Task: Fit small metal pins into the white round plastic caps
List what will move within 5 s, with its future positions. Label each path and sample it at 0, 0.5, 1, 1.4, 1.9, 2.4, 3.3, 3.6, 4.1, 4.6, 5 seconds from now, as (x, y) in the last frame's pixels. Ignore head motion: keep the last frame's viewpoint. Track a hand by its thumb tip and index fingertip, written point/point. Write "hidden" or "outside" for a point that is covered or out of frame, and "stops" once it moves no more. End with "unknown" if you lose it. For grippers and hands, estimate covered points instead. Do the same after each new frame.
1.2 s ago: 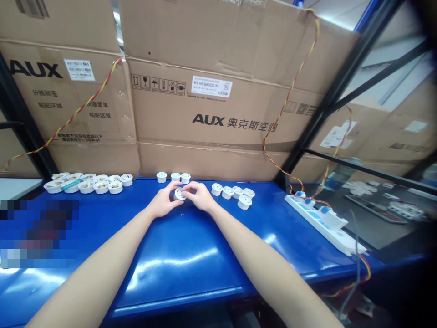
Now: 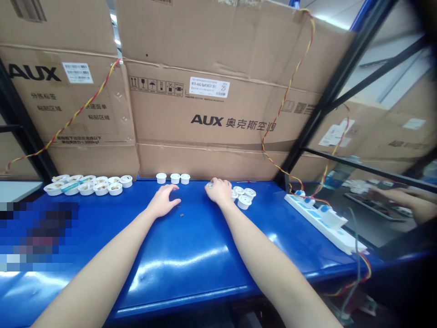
white round plastic cap: (185, 179) (184, 178) (169, 192) (171, 192) (172, 192) (172, 191) (176, 194) (178, 194) stops
right hand: (208, 186)/(212, 183) (188, 187)/(186, 177) (182, 206)/(179, 206) (180, 204)/(179, 206) (182, 194)/(181, 197) (183, 191)/(183, 194) (183, 191)/(182, 194) (182, 192)/(182, 195) (182, 193)/(183, 193) stops

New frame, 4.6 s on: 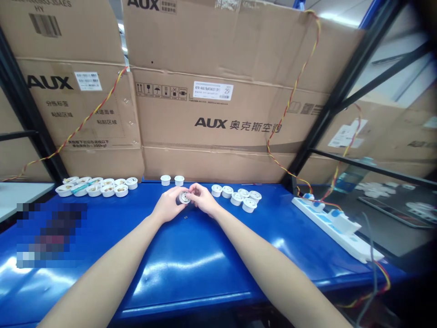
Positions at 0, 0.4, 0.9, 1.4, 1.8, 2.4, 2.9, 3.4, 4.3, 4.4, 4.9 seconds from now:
white round plastic cap: (165, 180) (165, 180) (165, 180) (165, 180) (168, 185) (173, 192) (182, 196) (182, 195) (186, 197) (186, 196) (197, 193)
white round plastic cap: (184, 197) (185, 197) (184, 199) (202, 191) (205, 190) (211, 188) stops
left hand: (187, 202)/(191, 192) (187, 202)/(191, 192) (190, 208)/(190, 188) (178, 199)/(177, 185) (173, 189)/(171, 177) (174, 195)/(177, 193) (181, 202)/(186, 195) (180, 201)/(187, 190) (187, 203)/(190, 191) (188, 203)/(189, 191) (180, 194)/(179, 179)
right hand: (186, 194)/(189, 193) (186, 194)/(188, 194) (182, 201)/(183, 198) (199, 193)/(198, 189) (195, 194)/(192, 190) (187, 218)/(185, 218) (187, 213)/(188, 215) (190, 195)/(190, 199) (191, 188)/(191, 195) (189, 190)/(190, 191) (193, 193)/(194, 188)

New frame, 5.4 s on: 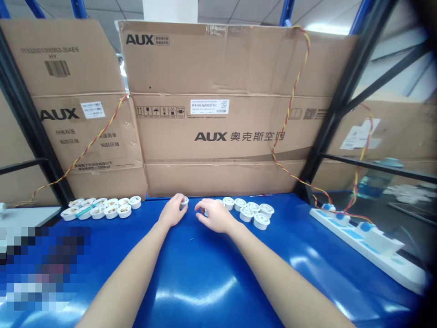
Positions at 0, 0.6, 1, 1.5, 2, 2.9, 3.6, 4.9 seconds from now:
white round plastic cap: (207, 210) (207, 208) (207, 208) (207, 208) (207, 208) (207, 208) (206, 209) (196, 216)
white round plastic cap: (184, 201) (184, 219) (185, 221) (185, 217) (186, 217) (189, 221) (188, 220) (182, 216)
left hand: (186, 206)/(187, 202) (187, 229)/(192, 215) (194, 221)/(195, 221) (194, 219)/(192, 210) (189, 226)/(189, 208) (190, 227)/(198, 215) (192, 227)/(194, 214) (185, 224)/(186, 207)
right hand: (199, 216)/(196, 213) (195, 238)/(193, 241) (193, 219)/(194, 223) (193, 212)/(194, 217) (195, 212)/(194, 215) (191, 218)/(193, 220) (210, 206)/(210, 208) (195, 225)/(195, 210)

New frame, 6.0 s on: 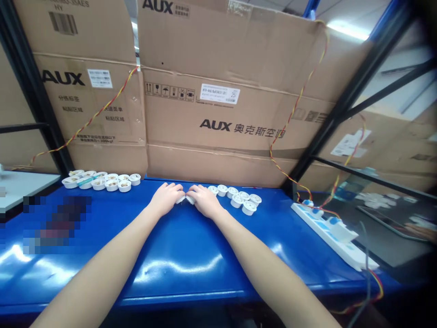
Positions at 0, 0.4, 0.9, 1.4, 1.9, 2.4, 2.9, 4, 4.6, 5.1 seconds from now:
white round plastic cap: (222, 190) (222, 190) (222, 190) (222, 190) (222, 190) (212, 192) (202, 195) (197, 195) (197, 202) (199, 192)
white round plastic cap: (190, 199) (190, 200) (192, 193) (193, 180) stops
white round plastic cap: (181, 199) (180, 196) (180, 190) (182, 180) stops
white round plastic cap: (212, 190) (212, 190) (212, 190) (210, 191) (207, 192) (205, 193) hidden (184, 195) (184, 203) (175, 191)
left hand: (179, 196)/(185, 200) (175, 198)/(183, 194) (176, 196)/(173, 196) (181, 202)/(186, 196) (201, 219)/(209, 215) (195, 214)/(205, 209) (181, 199)/(189, 192) (183, 201)/(187, 187) (182, 201)/(192, 203) (178, 195)/(175, 187)
right hand: (194, 198)/(186, 197) (193, 198)/(185, 198) (192, 198)/(197, 194) (199, 190)/(197, 193) (204, 195)/(203, 187) (201, 198)/(201, 186) (196, 200)/(193, 189) (198, 201)/(195, 189) (200, 201)/(191, 201) (197, 199)/(201, 188)

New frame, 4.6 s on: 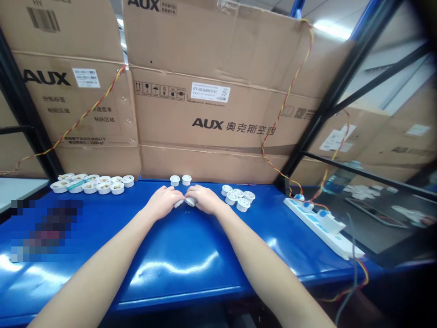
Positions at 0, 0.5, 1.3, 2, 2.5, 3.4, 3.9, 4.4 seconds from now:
white round plastic cap: (190, 200) (193, 191) (196, 179) stops
white round plastic cap: (178, 202) (168, 191) (166, 178) stops
white round plastic cap: (227, 190) (227, 190) (227, 190) (227, 190) (227, 190) (177, 195) (173, 194) (177, 193)
white round plastic cap: (231, 198) (231, 198) (231, 198) (216, 194) (204, 191) (193, 193) (194, 193) (190, 196)
left hand: (176, 201)/(186, 202) (172, 195)/(168, 187) (170, 193)/(168, 187) (171, 195)/(169, 189) (170, 196)/(170, 187) (178, 200)/(179, 190) (178, 200)/(176, 191) (174, 193)/(183, 190)
right hand: (194, 200)/(185, 200) (191, 198)/(195, 187) (191, 195)/(191, 188) (209, 191)/(218, 183) (194, 194)/(202, 180) (188, 201)/(190, 185) (194, 199)/(191, 188) (194, 199)/(185, 194)

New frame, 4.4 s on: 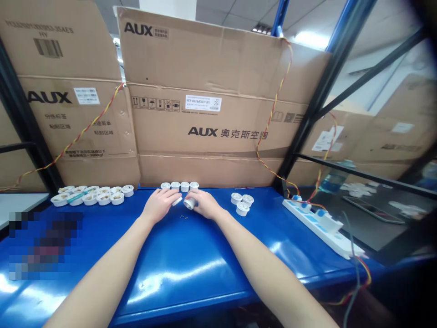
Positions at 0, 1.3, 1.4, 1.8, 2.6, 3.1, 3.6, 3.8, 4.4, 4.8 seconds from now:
white round plastic cap: (177, 200) (166, 192) stops
white round plastic cap: (189, 203) (198, 192) (197, 192) (197, 192) (197, 192) (197, 192) (197, 192) (197, 192) (197, 192) hidden
white round plastic cap: (236, 198) (236, 198) (236, 198) (231, 197) (222, 196) (203, 198) (192, 201) (184, 203) (177, 203) (176, 202)
white round plastic cap: (248, 200) (248, 200) (248, 200) hidden hidden hidden hidden hidden (199, 203) (193, 201)
left hand: (174, 201)/(182, 198) (167, 200)/(166, 197) (169, 200)/(169, 198) (197, 224)/(197, 210) (193, 223)/(197, 214) (192, 221)/(196, 216) (185, 209)/(187, 209) (173, 208)/(183, 199) (180, 208)/(178, 201) (177, 207)/(179, 197)
right hand: (194, 206)/(185, 201) (190, 205)/(191, 199) (191, 203)/(194, 201) (224, 194)/(233, 188) (220, 199)/(222, 193) (203, 203)/(205, 194) (194, 206)/(190, 196) (192, 209)/(182, 198) (197, 210)/(192, 200) (195, 207)/(189, 196)

